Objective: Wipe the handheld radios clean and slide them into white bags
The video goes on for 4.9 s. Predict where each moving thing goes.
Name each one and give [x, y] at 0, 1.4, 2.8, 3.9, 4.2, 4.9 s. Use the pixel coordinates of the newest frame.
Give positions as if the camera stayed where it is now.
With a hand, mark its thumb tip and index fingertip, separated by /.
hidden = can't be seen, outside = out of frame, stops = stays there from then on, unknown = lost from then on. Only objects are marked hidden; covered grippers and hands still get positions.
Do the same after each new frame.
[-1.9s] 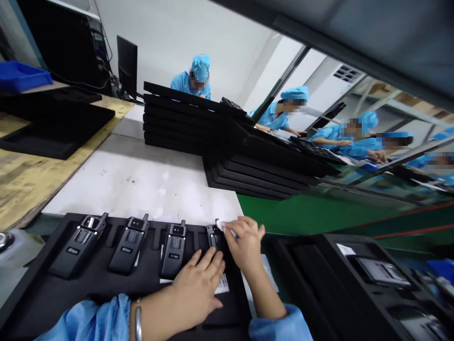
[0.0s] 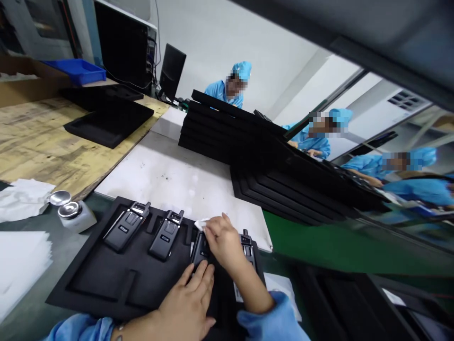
small white wipe: [201, 224] [163, 218] [130, 210] [148, 225] [117, 225] [123, 230]
left hand: [218, 326]/[215, 281] [166, 286]/[170, 255] [128, 271]/[128, 241] [127, 273]/[129, 243] [121, 274]/[125, 250] [124, 274]/[127, 248]
right hand: [214, 235]/[208, 235] [180, 219]/[164, 219] [143, 208]/[131, 212] [157, 221]/[144, 226] [124, 235]/[117, 232] [126, 233]/[118, 231]

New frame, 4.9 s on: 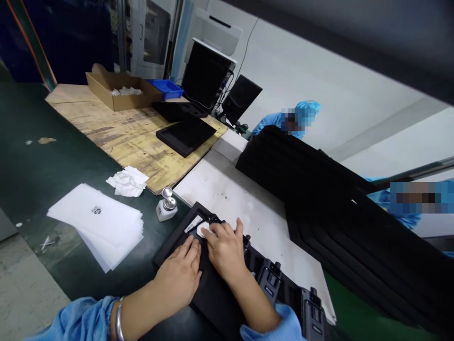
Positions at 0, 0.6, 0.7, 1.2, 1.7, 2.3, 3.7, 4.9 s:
small white wipe: [202, 229] [226, 246] [240, 252] [226, 242] [303, 304] [286, 294] [345, 336] outside
left hand: [201, 268]/[201, 246] [234, 310]/[232, 274] [235, 310]/[231, 273] [232, 306]/[233, 273] [242, 320]/[247, 286] outside/[271, 311] outside outside
right hand: [205, 233]/[198, 229] [240, 259]/[230, 253] [239, 258]/[230, 252] [234, 255]/[227, 250] [305, 307]/[289, 296] [280, 292]/[273, 286] [347, 335]/[331, 322] outside

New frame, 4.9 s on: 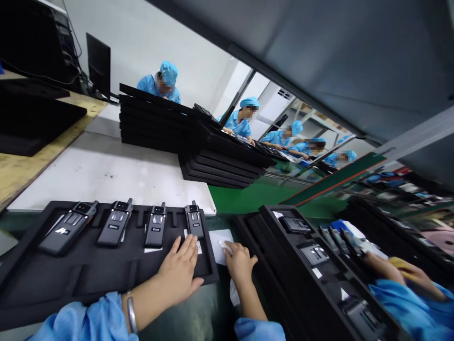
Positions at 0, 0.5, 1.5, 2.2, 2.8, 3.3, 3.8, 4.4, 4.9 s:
small white wipe: [225, 245] [191, 205] [188, 208] [172, 212] [111, 209] [80, 207] [94, 218] [90, 234] [114, 230]
left hand: [204, 278]/[199, 246] [205, 280]/[200, 244] [192, 279]/[190, 244] [169, 273]/[165, 241] [123, 271]/[121, 241] [94, 268]/[95, 241] [90, 270]/[87, 245] [86, 272]/[88, 247] [106, 271]/[107, 243]
right hand: [227, 246]/[225, 243] [197, 208]/[194, 206] [191, 206]/[190, 206] [172, 208]/[175, 212] [125, 201]/[110, 212] [102, 198]/[82, 207] [108, 208]/[92, 221] [107, 225]/[91, 234] [121, 230]/[111, 232]

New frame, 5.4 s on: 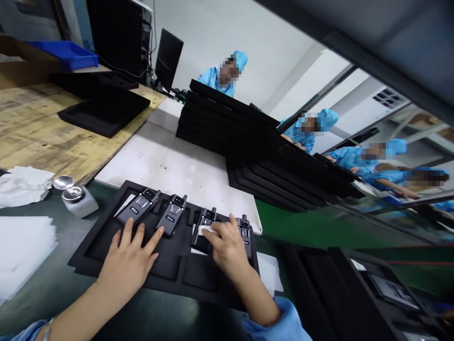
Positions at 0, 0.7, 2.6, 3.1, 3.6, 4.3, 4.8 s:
black handheld radio: [137, 207] [137, 207] [137, 207] [141, 208] [145, 210] [142, 200] [137, 197]
small white wipe: [204, 230] [262, 244] hidden hidden hidden [145, 173] [149, 168]
left hand: [151, 249]/[162, 229] [154, 249]/[162, 228] [148, 252]/[157, 231] [137, 229]/[133, 202] [130, 205]/[144, 216] [119, 204]/[137, 211] [119, 219]/[125, 217]
right hand: [217, 233]/[204, 232] [278, 251]/[261, 244] unknown

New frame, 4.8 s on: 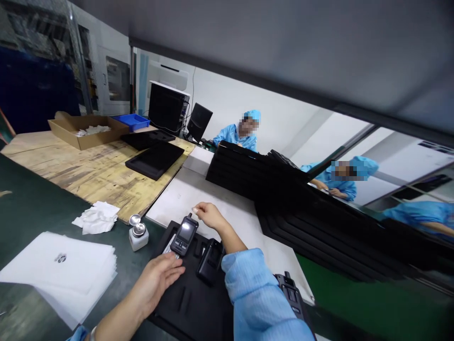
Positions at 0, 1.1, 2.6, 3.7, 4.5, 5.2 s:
black handheld radio: [209, 260] [219, 264] [212, 253] stops
black handheld radio: [249, 286] [249, 286] [253, 276] [250, 268] stops
black handheld radio: [289, 294] [289, 294] [289, 294] [289, 294] [291, 298] [310, 310]
small white wipe: [195, 210] [229, 235] [299, 332] hidden hidden hidden
left hand: [174, 256]/[176, 255] [210, 259]/[220, 271] [260, 303]/[245, 269] [241, 340]/[252, 325] [242, 334]/[253, 327] [246, 322]/[251, 322]
right hand: [193, 209]/[196, 214] [225, 233]/[229, 241] [301, 326]/[287, 316] [243, 268]/[259, 269] [284, 309]/[307, 304] [333, 327]/[324, 321]

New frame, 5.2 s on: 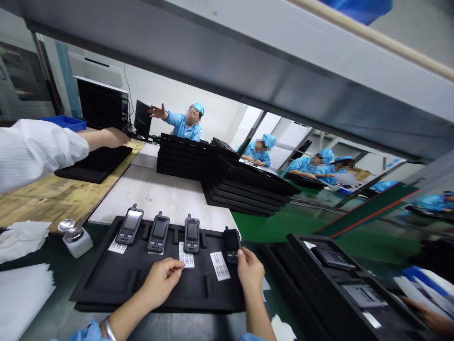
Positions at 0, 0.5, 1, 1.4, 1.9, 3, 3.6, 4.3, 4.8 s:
black handheld radio: [231, 245] [220, 236] stops
crumpled white cloth: [282, 330] [282, 330] [282, 330] [282, 330] [282, 330] [175, 285] [151, 304] [150, 309] [157, 298]
left hand: [182, 270]/[187, 269] [182, 270]/[186, 268] [180, 270]/[187, 269] [181, 270]/[186, 269] [181, 273]/[181, 265] [168, 279]/[174, 282] [144, 290]/[152, 270] [130, 315]/[145, 262] [128, 297]/[134, 270]
right hand: [239, 248]/[239, 248] [228, 240]/[225, 237] [226, 243]/[227, 237] [262, 273]/[261, 269] outside [181, 284]/[181, 271] [152, 305]/[144, 293] [150, 308]/[151, 294] [160, 289]/[162, 289]

